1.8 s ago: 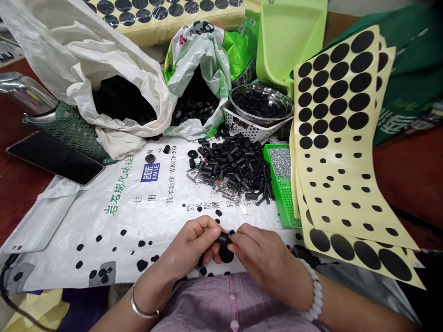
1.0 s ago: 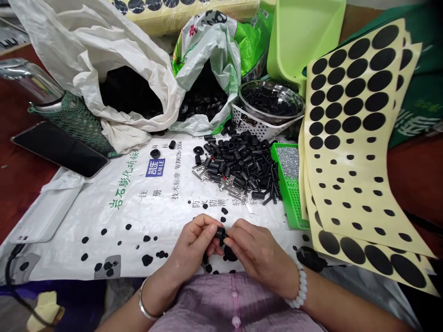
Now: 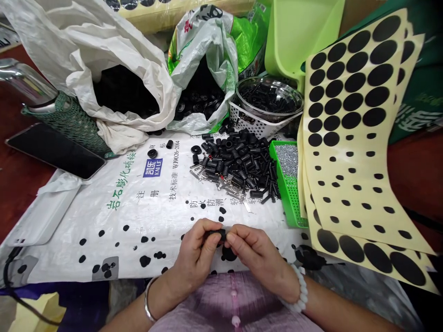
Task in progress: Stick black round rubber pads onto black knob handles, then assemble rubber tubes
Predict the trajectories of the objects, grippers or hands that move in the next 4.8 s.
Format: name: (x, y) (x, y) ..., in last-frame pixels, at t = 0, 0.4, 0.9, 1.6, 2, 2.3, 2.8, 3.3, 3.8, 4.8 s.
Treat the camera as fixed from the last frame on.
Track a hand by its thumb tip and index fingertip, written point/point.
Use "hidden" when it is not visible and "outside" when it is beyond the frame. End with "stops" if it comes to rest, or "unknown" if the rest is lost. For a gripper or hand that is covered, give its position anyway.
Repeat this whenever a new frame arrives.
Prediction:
black knob handle: (221, 235) (219, 235) (198, 217) (159, 208) stops
black knob handle: hidden hidden hidden hidden hidden (230, 215) (215, 217) (221, 214) (232, 227) (230, 231)
thin black rubber tube: hidden hidden (206, 217) (170, 205) stops
thin black rubber tube: hidden hidden hidden hidden (266, 190) (256, 201) (235, 210) (241, 215) (242, 228) (240, 231)
left hand: (216, 235)/(220, 229) (218, 224)/(220, 231) (192, 209)/(198, 209) (241, 199)/(240, 188) (249, 196)/(248, 192) (234, 217)/(232, 206) (212, 214)/(216, 206) (218, 213)/(221, 210) (229, 225)/(229, 221) (228, 233)/(227, 228)
right hand: (227, 233)/(229, 251) (228, 237)/(227, 247) (239, 216)/(231, 220) (271, 193)/(262, 184) (273, 202)/(265, 203) (259, 203)/(256, 203) (237, 217)/(230, 204) (249, 214)/(244, 209) (251, 231)/(241, 225) (245, 231)/(241, 232)

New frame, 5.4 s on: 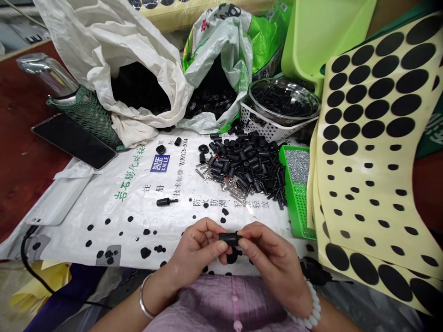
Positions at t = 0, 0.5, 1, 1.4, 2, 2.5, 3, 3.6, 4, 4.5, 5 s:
black knob handle: (163, 202) (163, 202) (163, 202) (163, 202) (162, 200) (158, 205) (146, 216) (158, 221) (181, 231) (192, 251) (204, 245)
black knob handle: (228, 239) (225, 237) (213, 230) (193, 220) (185, 210) stops
thin black rubber tube: (174, 200) (174, 200) (174, 200) (174, 200) (172, 196) (173, 207) (160, 200) (157, 213) (186, 230) hidden hidden
thin black rubber tube: (239, 239) (231, 238) (218, 232) (198, 220) hidden hidden hidden hidden hidden hidden hidden
left hand: (225, 243)/(224, 237) (221, 237)/(219, 233) (203, 234)/(205, 228) (187, 223)/(189, 216) (164, 203)/(168, 192) (162, 209)/(163, 196) (147, 219)/(147, 205) (161, 228)/(164, 210) (179, 238)/(186, 221) (186, 255)/(202, 254) (200, 255)/(211, 236)
right hand: (242, 241)/(239, 242) (236, 239)/(233, 237) (225, 237)/(221, 228) (213, 224)/(211, 217) (217, 226)/(216, 227) (196, 205)/(195, 205) (166, 200)/(164, 202) (163, 209)/(166, 206) (191, 230)/(186, 233) (204, 251)/(196, 254) (216, 246)/(213, 251)

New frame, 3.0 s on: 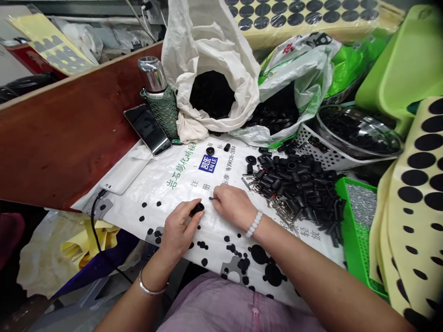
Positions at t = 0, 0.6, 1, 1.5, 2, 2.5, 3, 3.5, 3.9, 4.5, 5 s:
black knob handle: (197, 209) (219, 219) (238, 235) (253, 259) (261, 257) (265, 258) (264, 283) (271, 264) (270, 262) (289, 251) (291, 251)
thin black rubber tube: (212, 198) (230, 211) (249, 236) hidden hidden hidden hidden hidden hidden hidden hidden
left hand: (200, 212)/(202, 200) (221, 226)/(224, 210) (237, 241)/(244, 227) (257, 262)/(262, 266) (261, 266)/(275, 251) (263, 266)/(277, 251) (271, 275)/(271, 297) (271, 272)/(284, 262) (272, 266)/(281, 257) (287, 251)/(287, 239) (284, 254)/(293, 250)
right hand: (217, 199)/(214, 200) (236, 209)/(234, 207) (254, 237)/(248, 239) (273, 264)/(262, 264) (278, 262)/(273, 267) (280, 263)/(280, 279) (287, 290)/(277, 289) (292, 271)/(293, 288) (290, 265)/(291, 285) (297, 261)/(289, 247) (297, 260)/(291, 246)

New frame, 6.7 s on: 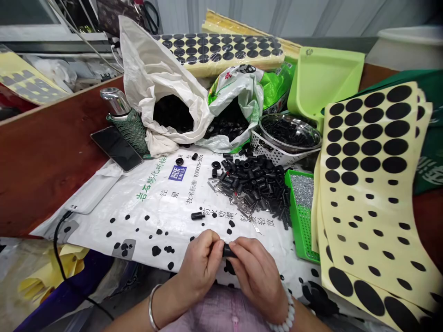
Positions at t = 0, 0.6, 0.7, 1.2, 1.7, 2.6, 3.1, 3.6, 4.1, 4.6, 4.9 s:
black knob handle: (229, 251) (231, 255) (229, 257) (222, 263) (215, 253) (221, 244) (195, 230) (210, 237) (218, 244) (217, 250) (217, 254)
left hand: (220, 242)/(218, 253) (219, 246)/(219, 259) (219, 247)/(219, 259) (214, 255)/(216, 267) (209, 247)/(210, 257) (210, 234)/(207, 250) (200, 234)/(198, 225) (214, 243)/(215, 232) (207, 240)/(210, 235) (206, 242)/(207, 251) (207, 241)/(208, 256)
right hand: (236, 257)/(228, 246) (231, 262)/(226, 253) (229, 262)/(224, 257) (225, 259)/(223, 272) (215, 256)/(213, 255) (220, 248)/(217, 239) (219, 251)/(219, 227) (219, 247)/(213, 239) (220, 247)/(221, 240) (227, 258)/(219, 245) (226, 265)/(220, 250)

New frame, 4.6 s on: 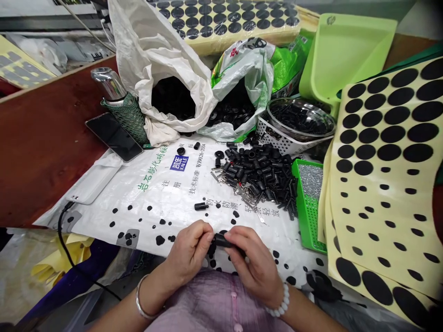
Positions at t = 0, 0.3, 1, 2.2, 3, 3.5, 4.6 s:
black knob handle: (223, 241) (223, 244) (222, 240) (190, 203) stops
black knob handle: hidden hidden hidden hidden (260, 186) (246, 196) (250, 208)
thin black rubber tube: hidden hidden hidden (260, 194) (267, 190) (265, 196) (255, 210)
left hand: (211, 233)/(212, 241) (212, 232)/(213, 246) (211, 235)/(215, 243) (200, 184)/(198, 180) (256, 190)/(257, 187) (249, 191)/(249, 189) (248, 205)/(246, 204)
right hand: (232, 249)/(225, 236) (232, 256)/(226, 241) (224, 242)/(221, 239) (261, 197)/(259, 195) (268, 195)/(263, 187) (271, 200)/(268, 189) (258, 215)/(254, 214)

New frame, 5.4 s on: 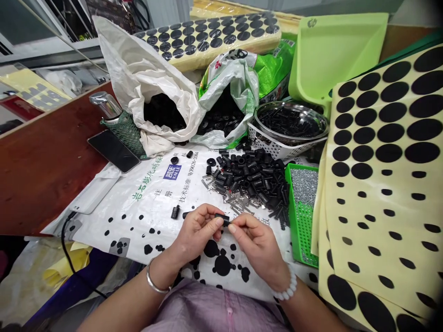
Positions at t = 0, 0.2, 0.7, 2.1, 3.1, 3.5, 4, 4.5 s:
black knob handle: (222, 220) (221, 226) (221, 228) hidden (179, 189) stops
black knob handle: (190, 154) (190, 154) (190, 154) (193, 161) (185, 213) (192, 226) (198, 232) (204, 240)
thin black rubber tube: hidden hidden hidden hidden (199, 217) (199, 227) (207, 233) hidden
left hand: (223, 219)/(222, 217) (221, 217)/(218, 224) (219, 216)/(211, 232) (195, 166)/(194, 162) (184, 206)/(193, 209) (194, 231)/(201, 222) (197, 236)/(208, 229) (200, 244)/(210, 231)
right hand: (231, 225)/(232, 232) (230, 230)/(229, 237) (226, 235)/(227, 246) (245, 197)/(245, 197) (202, 221)/(201, 219) (206, 229)/(197, 227) (210, 235)/(206, 237) (209, 235)/(213, 244)

